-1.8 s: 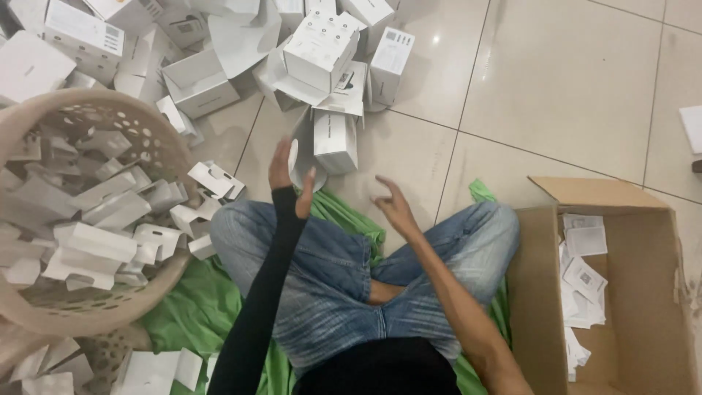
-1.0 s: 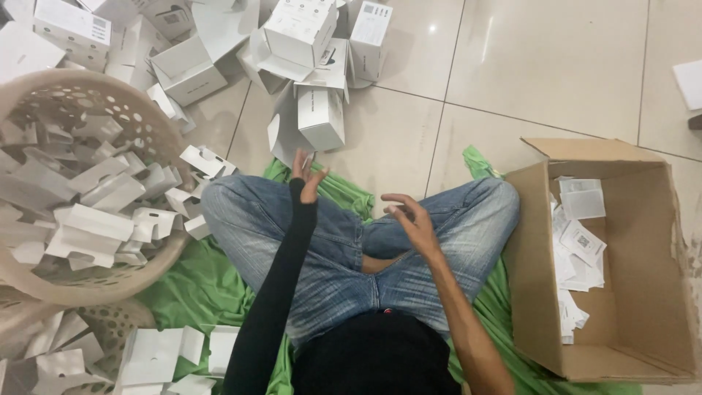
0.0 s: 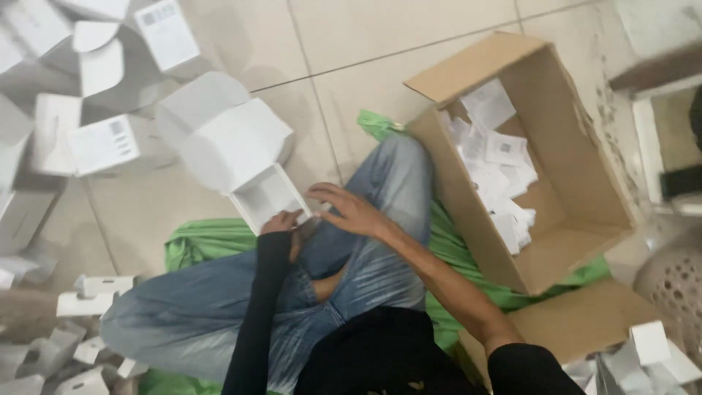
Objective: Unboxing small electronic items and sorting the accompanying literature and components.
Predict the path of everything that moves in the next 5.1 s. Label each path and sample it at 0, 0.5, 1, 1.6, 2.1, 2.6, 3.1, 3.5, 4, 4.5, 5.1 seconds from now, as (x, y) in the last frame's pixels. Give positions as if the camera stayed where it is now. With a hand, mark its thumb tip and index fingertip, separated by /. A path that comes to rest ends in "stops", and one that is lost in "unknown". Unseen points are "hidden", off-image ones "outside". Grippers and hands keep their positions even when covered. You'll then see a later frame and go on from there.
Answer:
paper leaflets with QR code: (506, 148) (506, 148) (537, 159) (564, 144) (481, 111) (381, 149) (291, 204) (277, 202) (277, 225) stops
white cardboard insert with slot: (106, 355) (106, 355) (106, 355) (106, 355) (106, 355) (106, 355) (106, 355) (106, 355) (90, 357) (60, 389) (268, 227)
left hand: (295, 232)/(299, 212) (434, 179)/(450, 156) (493, 139)/(509, 100) (496, 128)/(501, 113) (486, 109)/(482, 107) (372, 156)/(373, 153) (287, 214)/(281, 209) (283, 210)/(240, 202) outside outside (239, 240)/(229, 224)
right hand: (319, 212)/(311, 189) (533, 170)/(534, 154) (538, 167)/(536, 156) (582, 167)/(591, 145) (525, 137)/(528, 119) (489, 127)/(500, 115) (313, 206)/(301, 191) (276, 228)/(263, 211) (62, 390)/(39, 386) outside (280, 212)/(263, 198)

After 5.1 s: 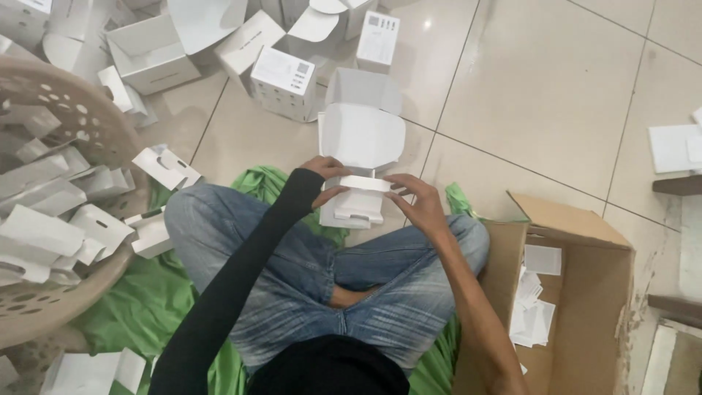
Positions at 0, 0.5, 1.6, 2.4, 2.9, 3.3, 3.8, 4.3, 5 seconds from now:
white cardboard insert with slot: (361, 200) (366, 194) (375, 183) stops
white cardboard insert with round hole: hidden hidden hidden (151, 321) (286, 290) (422, 269) (445, 248) (436, 249) (440, 260)
left hand: (347, 189)/(349, 173) (354, 187)/(352, 175) (191, 265)/(185, 250) (151, 338)/(135, 328) (237, 303)/(249, 290) (329, 259)/(337, 253) (374, 236)/(379, 241) (375, 244)/(377, 240) (409, 259)/(413, 211)
right hand: (389, 195)/(386, 176) (388, 192)/(385, 176) (207, 216)/(195, 210) (172, 337)/(149, 312) (272, 266)/(262, 275) (431, 233)/(430, 248) (472, 215)/(466, 230) (466, 217)/(455, 228) (446, 214)/(435, 211)

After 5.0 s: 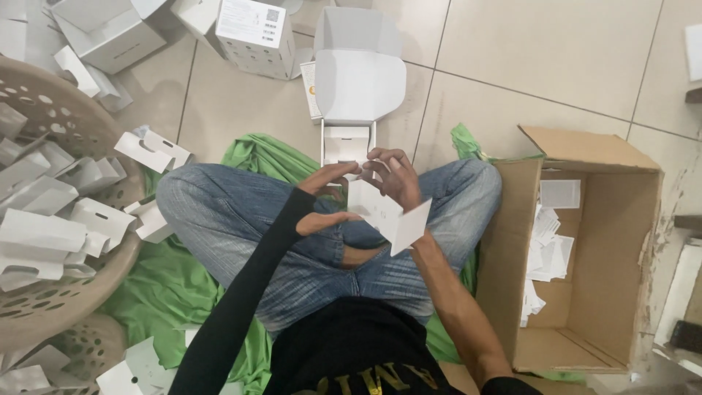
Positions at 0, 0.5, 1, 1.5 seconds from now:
white cardboard insert with round hole: (387, 214) (376, 251) (399, 228) (348, 157)
left hand: (353, 217)/(354, 163) (352, 228)/(352, 220) (373, 247)/(382, 195) (323, 175)/(322, 126)
right hand: (392, 163)/(382, 160) (389, 221)/(378, 208) (416, 258)/(429, 214) (374, 175)/(378, 124)

